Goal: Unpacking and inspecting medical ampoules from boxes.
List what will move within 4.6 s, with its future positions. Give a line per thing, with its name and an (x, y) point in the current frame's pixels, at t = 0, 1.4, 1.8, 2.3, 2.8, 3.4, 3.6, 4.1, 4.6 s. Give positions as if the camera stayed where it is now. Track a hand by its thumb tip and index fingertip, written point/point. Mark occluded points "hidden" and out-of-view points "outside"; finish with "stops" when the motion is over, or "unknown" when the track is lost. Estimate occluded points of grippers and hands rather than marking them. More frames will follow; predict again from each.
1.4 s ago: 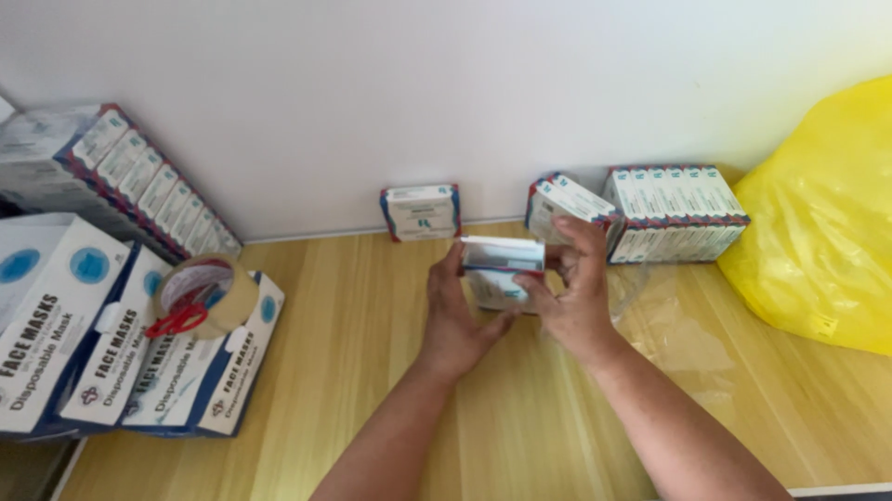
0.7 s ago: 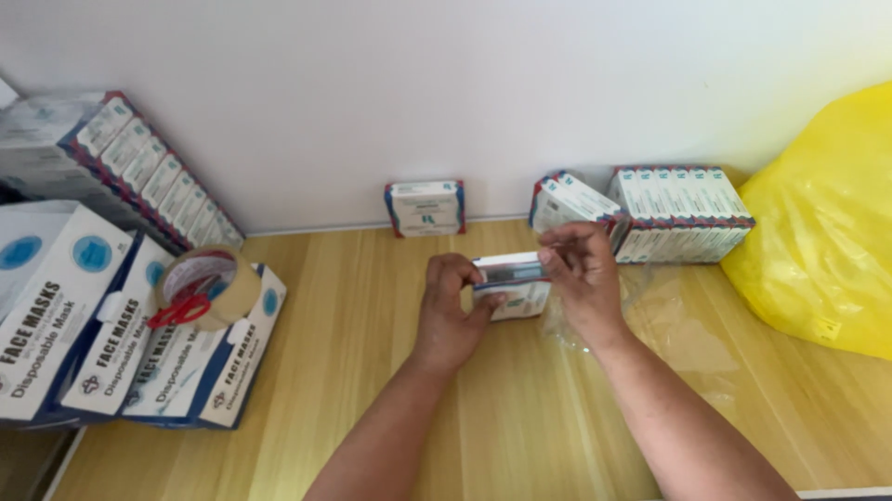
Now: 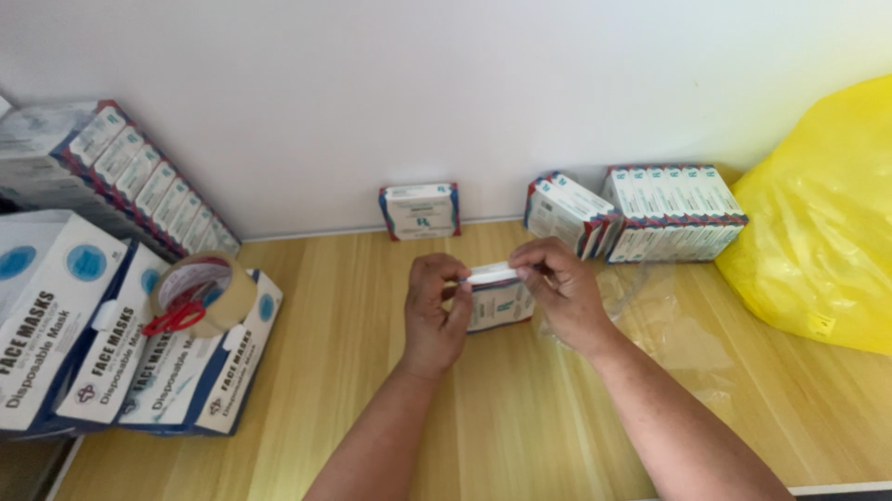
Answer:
white Rx medicine box with blue and red edges: (498, 296) (482, 276) (404, 248) (405, 234) (410, 237) (409, 234) (401, 235) (413, 235) (423, 227)
left hand: (465, 284)/(464, 273) (477, 314)/(456, 284) (418, 275)/(377, 242) (436, 274)/(412, 255) (435, 277)/(412, 257) (434, 276)/(417, 257) (434, 278)/(415, 253) (452, 292)/(438, 252) (526, 326)/(530, 295)
right hand: (519, 272)/(517, 266) (509, 293)/(518, 260) (451, 279)/(472, 221) (447, 275)/(461, 206) (458, 262)/(456, 207) (464, 278)/(465, 246) (460, 289)/(455, 246) (461, 293)/(453, 252) (543, 246)/(561, 199)

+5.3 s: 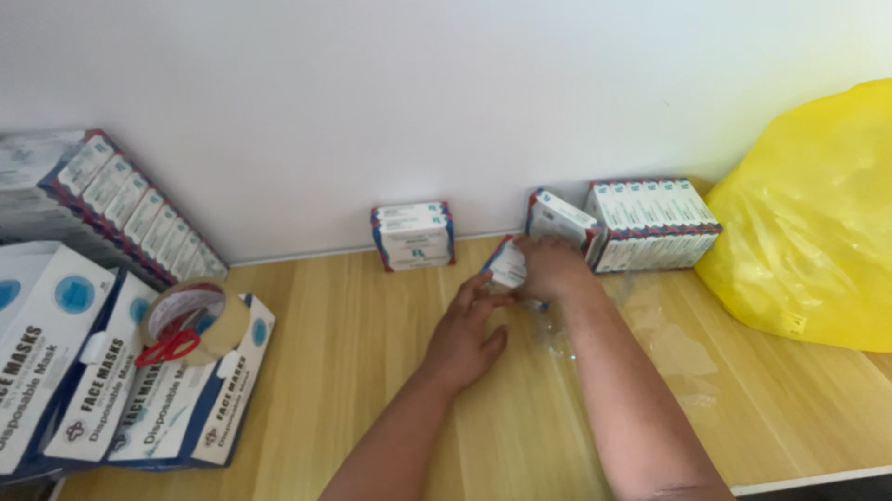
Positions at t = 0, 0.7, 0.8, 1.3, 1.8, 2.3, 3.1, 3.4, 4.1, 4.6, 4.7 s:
white Rx medicine box with blue and red edges: (507, 264) (488, 278) (485, 276) (448, 266) (467, 277) (503, 315) (446, 246) (454, 258) (448, 263) stops
left hand: (503, 333)/(506, 301) (450, 288)/(464, 274) (447, 290)/(452, 270) (393, 272)/(424, 254) (397, 276)/(440, 258) (459, 301)/(468, 282) (416, 277)/(404, 263) (429, 280)/(416, 258) (414, 271)/(430, 256) stops
right hand: (512, 297)/(517, 238) (490, 325)/(467, 237) (482, 289)/(487, 219) (494, 259)/(491, 247) (484, 267)/(488, 222) (468, 295)/(468, 268) (497, 239)/(495, 226) (498, 259)/(494, 236) (492, 256)/(484, 240) (506, 245)/(504, 236) (502, 244)/(496, 231)

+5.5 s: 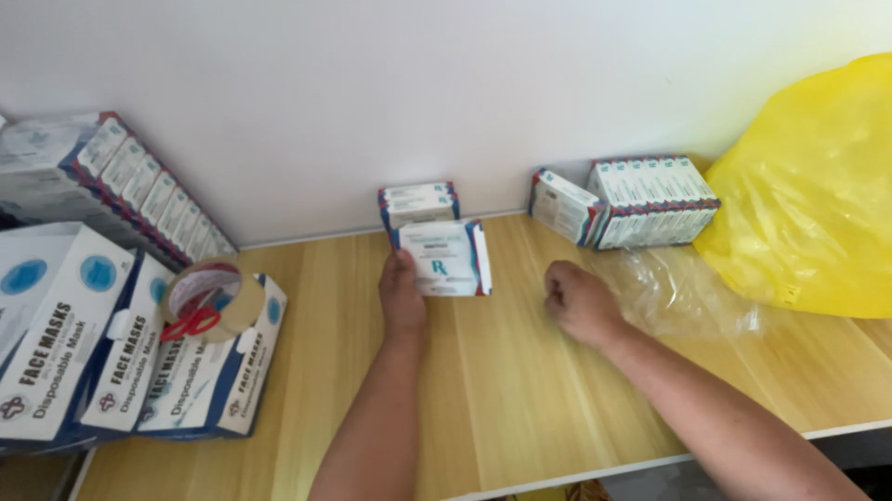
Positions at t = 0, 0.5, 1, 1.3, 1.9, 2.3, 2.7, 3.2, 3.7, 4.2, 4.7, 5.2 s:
white Rx medicine box with blue and red edges: (442, 259) (449, 259) (455, 255) (465, 253) (468, 252) (476, 259) (478, 261) (487, 247) (472, 255) (508, 273) (504, 308) (504, 308)
clear plastic tray of ampoules: hidden hidden hidden hidden hidden hidden hidden (538, 239) (542, 236) (552, 219) (495, 284) (443, 247)
folded white paper leaflet: hidden hidden hidden hidden hidden hidden hidden hidden (546, 229) (561, 212) (510, 268) (542, 265)
left hand: (399, 253)/(416, 244) (411, 256)/(417, 241) (414, 256)/(425, 245) (417, 255)/(429, 246) (416, 255)/(418, 231) (430, 258)/(433, 243) (438, 259)/(436, 245) (437, 269)/(434, 246) (433, 279)/(426, 252) (434, 286)/(453, 263) (470, 281)/(483, 282) (448, 269)/(447, 253)
right hand: (555, 299)/(556, 292) (516, 259)/(518, 243) (487, 279)/(502, 254) (511, 255)/(508, 243) (503, 268)/(502, 240) (504, 279)/(494, 248) (509, 283)/(496, 257) (542, 251)/(536, 242) (563, 233)/(554, 228) (599, 217)/(597, 209) (544, 242)/(516, 254) (549, 231)/(551, 230)

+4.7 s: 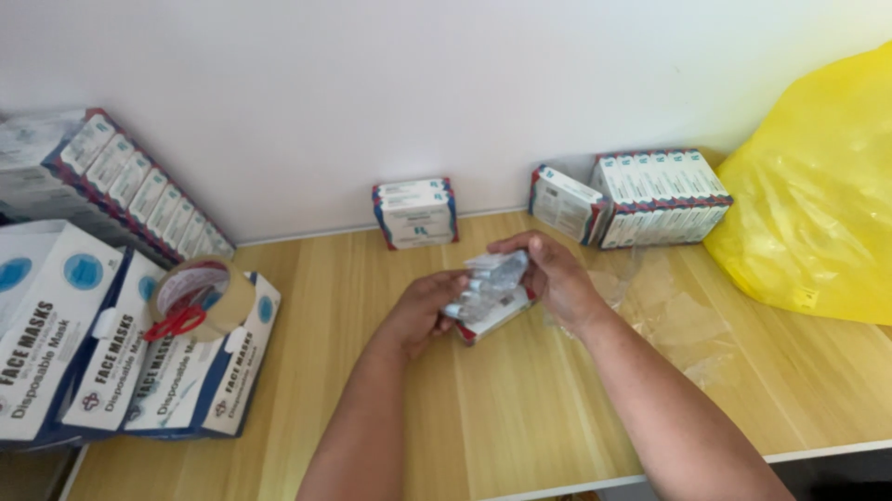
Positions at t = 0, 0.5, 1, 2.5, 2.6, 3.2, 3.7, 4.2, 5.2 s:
clear plastic tray of ampoules: (488, 284) (435, 245) (463, 254) (479, 263) (483, 266) (481, 264) (484, 262) (493, 264) (493, 267)
folded white paper leaflet: (503, 267) (538, 264) (531, 305) (532, 310) (531, 311) (530, 305) (531, 304) (530, 310) (528, 313)
left hand: (462, 280)/(477, 281) (439, 268)/(440, 251) (472, 279)/(466, 260) (472, 277)/(482, 275) (478, 279)/(488, 276) (474, 279)/(484, 275) (479, 279)/(486, 277) (480, 284)/(494, 281) (476, 287)/(495, 284)
right hand: (538, 240)/(510, 254) (546, 229)/(548, 228) (499, 267)/(508, 253) (499, 274)/(503, 271) (495, 278)/(505, 273) stops

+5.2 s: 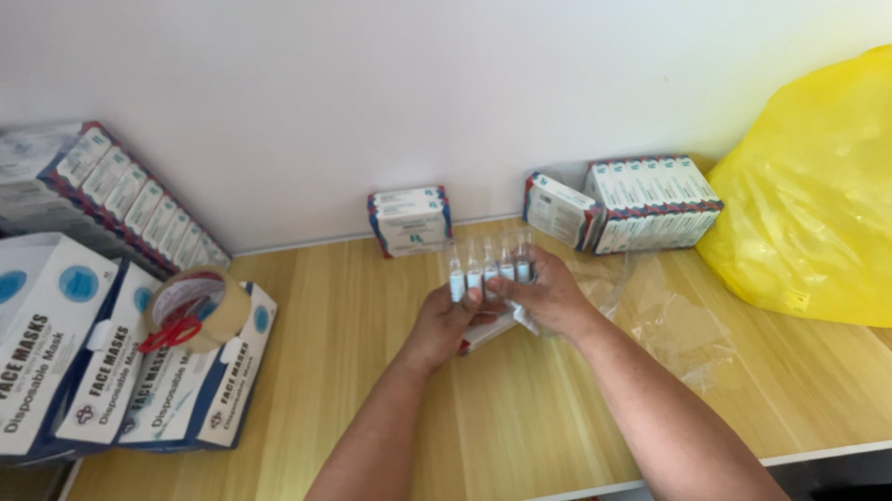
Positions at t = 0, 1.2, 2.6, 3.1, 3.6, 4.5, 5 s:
folded white paper leaflet: (525, 316) (528, 320) (530, 320) (531, 320) (536, 318) (516, 271) (503, 274)
left hand: (474, 290)/(493, 287) (477, 286)/(491, 293) (469, 282)/(486, 281) (466, 283)/(485, 281) (462, 282)/(484, 281) (477, 287)/(494, 275) (496, 297)/(493, 278)
right hand: (491, 283)/(504, 270) (489, 290)/(507, 246) (497, 276)/(505, 250) (497, 277)/(505, 250) (499, 275)/(509, 250) (528, 244)/(539, 233) (502, 269)/(513, 257)

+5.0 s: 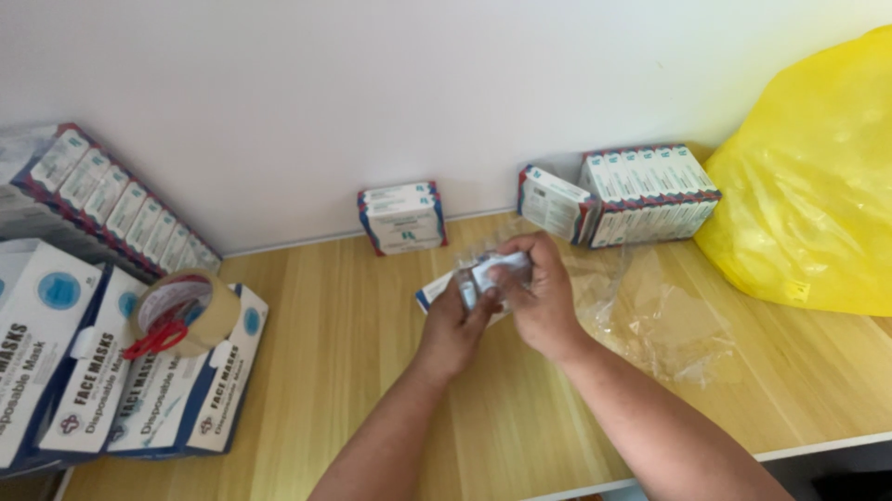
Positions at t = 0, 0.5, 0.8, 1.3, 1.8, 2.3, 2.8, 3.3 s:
clear plastic tray of ampoules: (495, 271) (485, 263) (491, 273) (511, 261) (522, 252) (530, 248) (533, 248) (541, 241)
folded white paper leaflet: (499, 269) (486, 269) (498, 272) (516, 258) (523, 253) (531, 248) (532, 248) (541, 241)
left hand: (493, 292)/(489, 273) (475, 290)/(480, 278) (476, 293)/(481, 282) (487, 328)/(457, 266) (491, 335)/(469, 266) (482, 333)/(469, 267) stops
right hand: (498, 264)/(509, 252) (490, 272)/(514, 217) (493, 275)/(493, 260) (509, 253)/(525, 240) (517, 247)/(533, 237) (523, 241)/(541, 230) (524, 241)/(542, 230) (534, 234)/(553, 223)

